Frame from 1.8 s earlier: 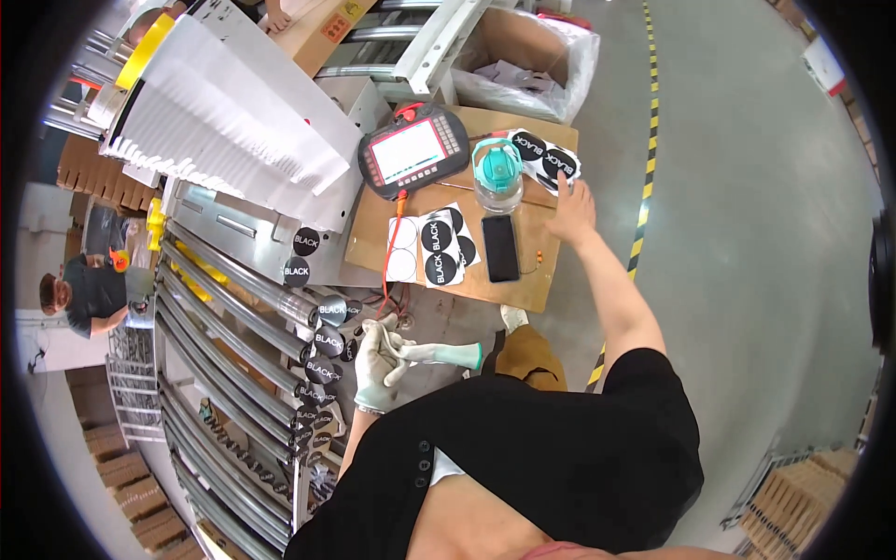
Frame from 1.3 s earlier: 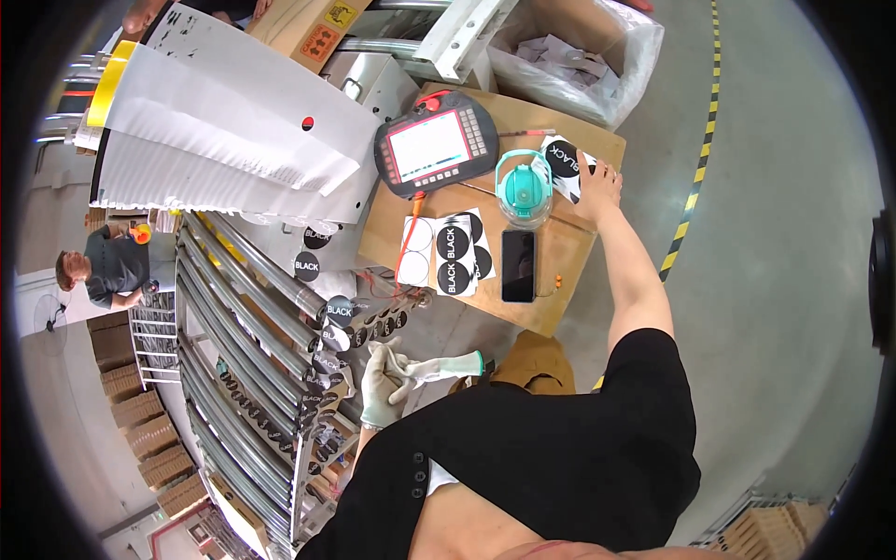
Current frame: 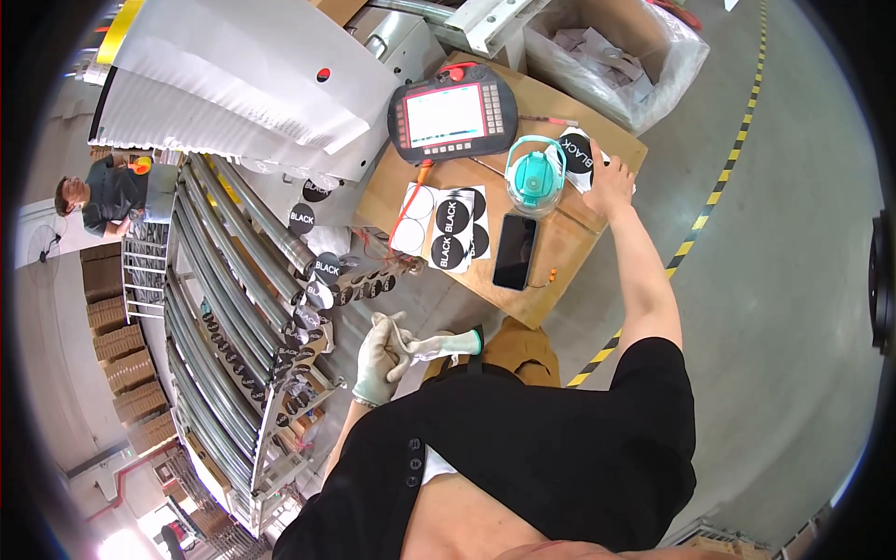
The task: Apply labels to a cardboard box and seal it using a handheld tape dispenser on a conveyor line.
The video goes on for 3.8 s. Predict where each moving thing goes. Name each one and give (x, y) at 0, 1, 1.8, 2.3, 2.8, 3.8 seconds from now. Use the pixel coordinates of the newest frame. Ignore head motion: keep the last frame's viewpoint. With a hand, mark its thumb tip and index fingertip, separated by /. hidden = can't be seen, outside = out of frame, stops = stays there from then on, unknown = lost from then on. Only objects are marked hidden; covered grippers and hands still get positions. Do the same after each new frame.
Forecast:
stack of round BLACK label sheets: (580, 158) (607, 164) (602, 182) (600, 179) (633, 223) (328, 419)
white work glove with green cuff: (441, 344) (484, 348) (616, 237) (615, 234) (622, 286) (352, 468)
left hand: (383, 320)/(403, 316) (466, 306)/(477, 305) (591, 220)/(589, 202) (591, 215)/(594, 206) (605, 258)/(605, 217) (319, 448)/(324, 423)
right hand: (593, 191)/(594, 140) (623, 142)/(610, 151) (613, 149)/(612, 180) (609, 147)/(598, 163) (630, 199)/(612, 202) (324, 394)/(326, 397)

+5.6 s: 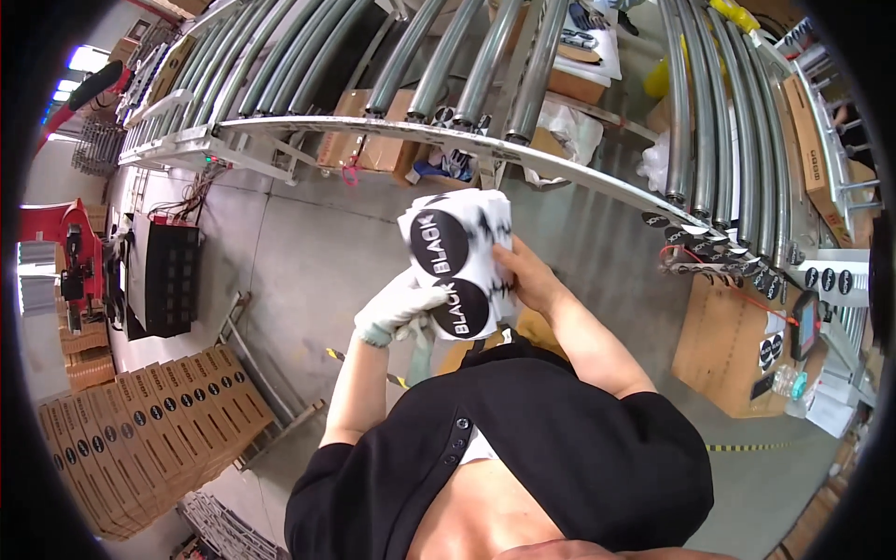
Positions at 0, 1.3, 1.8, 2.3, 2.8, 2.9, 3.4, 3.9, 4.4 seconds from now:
stack of round BLACK label sheets: (459, 266) (381, 237) (388, 211) (415, 188) (435, 179) (438, 165) (442, 159) (451, 163) (455, 163)
white work glove with green cuff: (417, 332) (353, 297) (387, 256) (424, 231) (442, 222) (449, 204) (463, 188) (472, 189) (474, 187)
left hand: (449, 285)/(454, 267) (368, 245)/(374, 235) (390, 218)/(400, 214) (424, 197)/(428, 193) (441, 188)/(443, 181) (446, 174)/(448, 167) (450, 162)/(451, 157) (454, 165)/(454, 165) (455, 162)/(457, 168)
right hand: (486, 251)/(473, 234) (397, 223)/(389, 228) (405, 197)/(402, 206) unknown

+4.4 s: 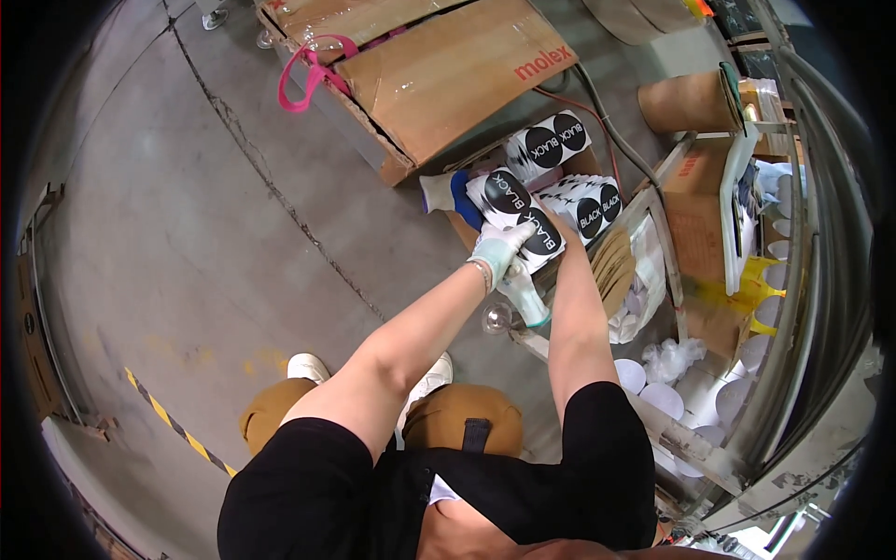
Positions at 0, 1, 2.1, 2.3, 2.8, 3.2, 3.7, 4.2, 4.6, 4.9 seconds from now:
white work glove with green cuff: (524, 294) (527, 324) hidden hidden outside outside hidden hidden hidden (827, 465)
left hand: (531, 229)/(512, 228) (503, 262)/(489, 250) unknown
right hand: (543, 200)/(524, 211) (550, 276)/(549, 274) unknown

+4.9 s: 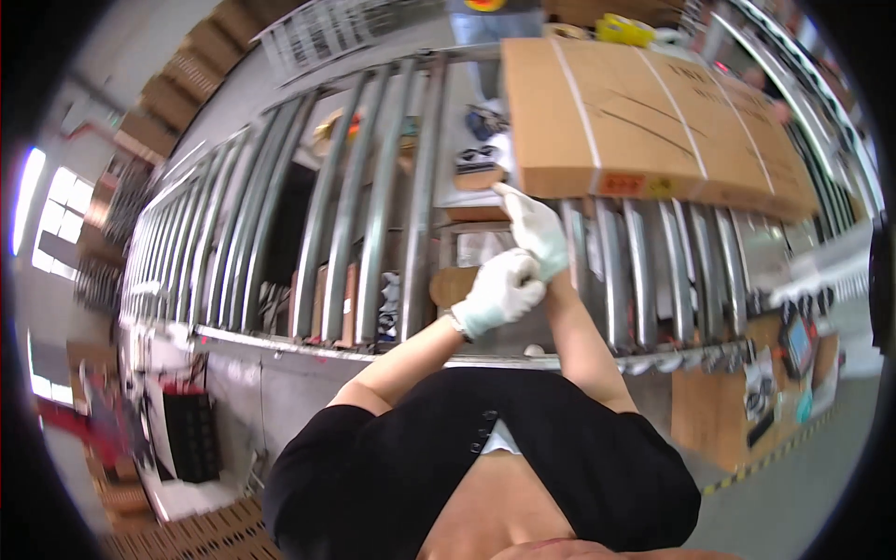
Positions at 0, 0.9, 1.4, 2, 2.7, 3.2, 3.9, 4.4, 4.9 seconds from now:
blue and orange tape dispenser: outside outside outside outside hidden hidden (561, 175) stops
left hand: (539, 284)/(533, 280) (491, 303)/(483, 297) (510, 306)/(507, 304) (452, 269)/(451, 270) (540, 180)/(555, 170) (541, 188)/(561, 187) (539, 187)/(560, 185) (534, 193)/(564, 188) (530, 193)/(558, 188)
right hand: (517, 207)/(508, 189) (465, 284)/(468, 283) (476, 297)/(483, 288) (477, 289)/(483, 298) (507, 250)/(508, 256) (541, 212)/(519, 211) (559, 220)/(546, 209) (551, 227)/(541, 218) (550, 248)/(541, 241)

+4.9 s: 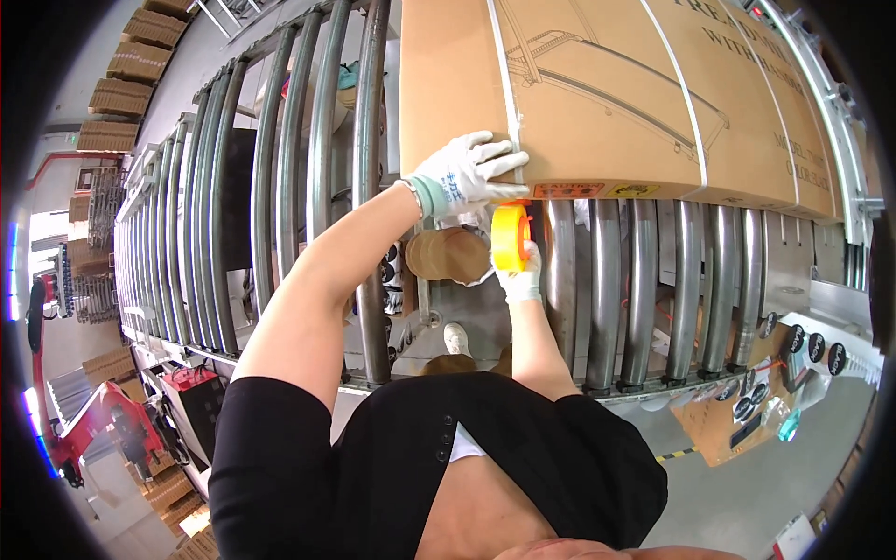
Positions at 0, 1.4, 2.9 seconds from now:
blue and orange tape dispenser: (511, 238) (332, 356) (336, 225)
large strapped cardboard treadmill box: (616, 95) (616, 95) (458, 150)
left hand: (485, 197)/(526, 191) (343, 211)/(377, 207) (388, 104)/(363, 85)
right hand: (522, 242)/(512, 232) (409, 360)/(425, 241) (406, 250)/(424, 219)

